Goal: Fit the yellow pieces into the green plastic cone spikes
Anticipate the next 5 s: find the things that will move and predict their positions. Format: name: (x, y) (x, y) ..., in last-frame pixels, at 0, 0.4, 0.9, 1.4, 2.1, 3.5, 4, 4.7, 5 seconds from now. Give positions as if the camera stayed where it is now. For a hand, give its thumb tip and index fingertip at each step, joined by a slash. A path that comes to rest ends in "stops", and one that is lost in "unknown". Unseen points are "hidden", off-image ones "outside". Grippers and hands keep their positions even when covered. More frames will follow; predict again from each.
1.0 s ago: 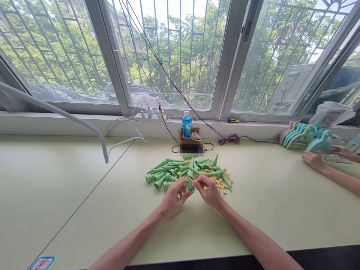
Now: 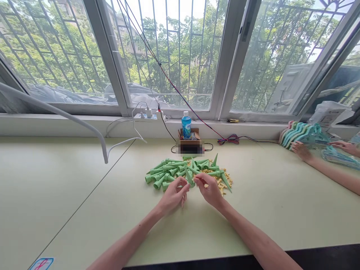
green plastic cone spike: (191, 181) (188, 182) (188, 186) (190, 186) (189, 186) (192, 190) (193, 193) (193, 194) (192, 186)
left hand: (191, 184)/(188, 187) (188, 181)/(191, 194) (189, 180)/(191, 190) (192, 187)/(190, 186) (184, 178)/(192, 204) (187, 178)/(189, 197) (189, 179)/(193, 194) (193, 189)/(192, 186) (192, 190)/(193, 182)
right hand: (196, 179)/(194, 183) (194, 180)/(192, 183) (194, 181)/(193, 182) (195, 180)/(196, 186) (195, 181)/(195, 186) (197, 178)/(198, 185) (195, 181)/(196, 187) (195, 181)/(200, 189) (195, 181)/(200, 190)

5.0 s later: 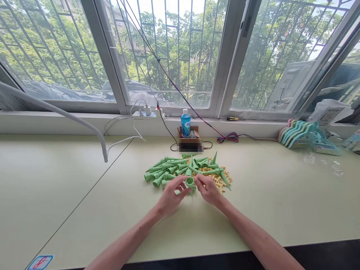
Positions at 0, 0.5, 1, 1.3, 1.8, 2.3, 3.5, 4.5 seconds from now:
left hand: (192, 188)/(192, 180) (188, 181)/(188, 191) (189, 180)/(189, 195) (191, 187)/(191, 187) (190, 187)/(194, 181) (190, 186)/(191, 182) (192, 187)/(189, 189) (184, 177)/(194, 204)

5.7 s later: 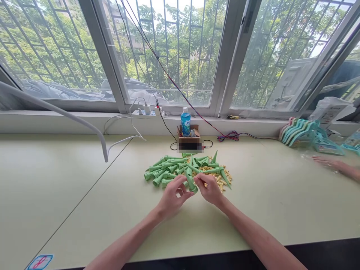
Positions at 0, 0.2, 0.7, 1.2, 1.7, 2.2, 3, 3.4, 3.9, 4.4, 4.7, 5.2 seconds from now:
green plastic cone spike: (191, 184) (190, 185) (192, 181) (193, 189) (190, 183) (190, 183) (190, 183) (193, 177) (191, 183) (193, 190) (190, 185) (189, 182)
left hand: (194, 192)/(191, 186) (191, 191)/(194, 186) (188, 179)/(191, 201) (193, 187)/(191, 195) (192, 187)/(194, 183) (186, 178)/(198, 196) (194, 190)/(195, 186) (187, 178)/(189, 190) (188, 179)/(195, 198) (192, 186)/(191, 194) (195, 190)/(193, 186) (194, 185)/(193, 183)

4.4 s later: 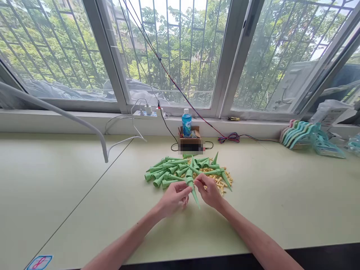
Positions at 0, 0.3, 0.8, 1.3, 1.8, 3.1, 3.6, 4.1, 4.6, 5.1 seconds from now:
green plastic cone spike: (193, 191) (190, 187) (189, 183) (192, 180) (188, 185) (189, 184) (188, 182) (188, 180) (192, 177) (190, 183)
left hand: (193, 187)/(191, 195) (196, 192)/(193, 188) (194, 187)/(193, 184) (187, 176)/(193, 193) (185, 176)/(195, 199) (191, 190)/(192, 188) (190, 185)/(191, 186) (187, 185)/(191, 182) (187, 179)/(188, 188) (189, 181)/(194, 197)
right hand: (196, 181)/(197, 187) (195, 181)/(197, 188) (196, 179)/(196, 183) (199, 176)/(199, 182) (195, 181)/(195, 187) (193, 182)/(196, 188) (193, 180)/(193, 182) (193, 180)/(195, 186) (199, 174)/(200, 179) (196, 179)/(197, 185)

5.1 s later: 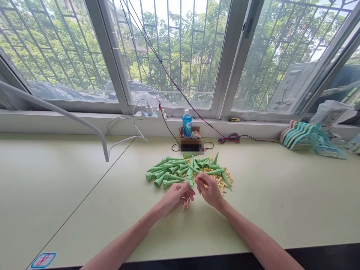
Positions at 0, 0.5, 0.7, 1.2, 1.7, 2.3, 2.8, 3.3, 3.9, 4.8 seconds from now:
left hand: (190, 181)/(195, 197) (194, 188)/(189, 194) (195, 191)/(192, 190) (193, 188)/(194, 183) (188, 179)/(192, 197) (187, 179)/(197, 198) (189, 184)/(197, 195) (194, 189)/(193, 194) (192, 190)/(194, 191) (191, 182)/(193, 186)
right hand: (196, 179)/(197, 185) (196, 180)/(198, 186) (196, 180)/(197, 186) (195, 180)/(197, 186) (200, 176)/(200, 182) (196, 181)/(197, 187) (196, 181)/(197, 187) (196, 181)/(197, 188) (193, 181)/(197, 187) (191, 184)/(195, 186)

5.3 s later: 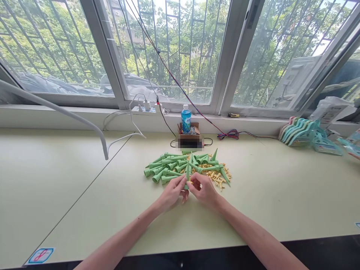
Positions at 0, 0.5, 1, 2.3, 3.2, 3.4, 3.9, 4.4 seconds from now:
green plastic cone spike: (187, 178) (188, 180) (187, 180) (190, 190) (190, 198) (190, 197) stops
small yellow plastic piece: (190, 183) (189, 185) (190, 186) (194, 190) (196, 200) (195, 197) stops
left hand: (189, 178)/(190, 187) (189, 179)/(190, 190) (189, 179)/(190, 190) (192, 188)/(189, 180) (192, 192)/(189, 191) (191, 190)/(188, 191) (190, 186)/(189, 189) (187, 180)/(186, 184)
right hand: (189, 184)/(193, 186) (188, 186)/(193, 189) (188, 187)/(193, 189) (197, 169)/(197, 176) stops

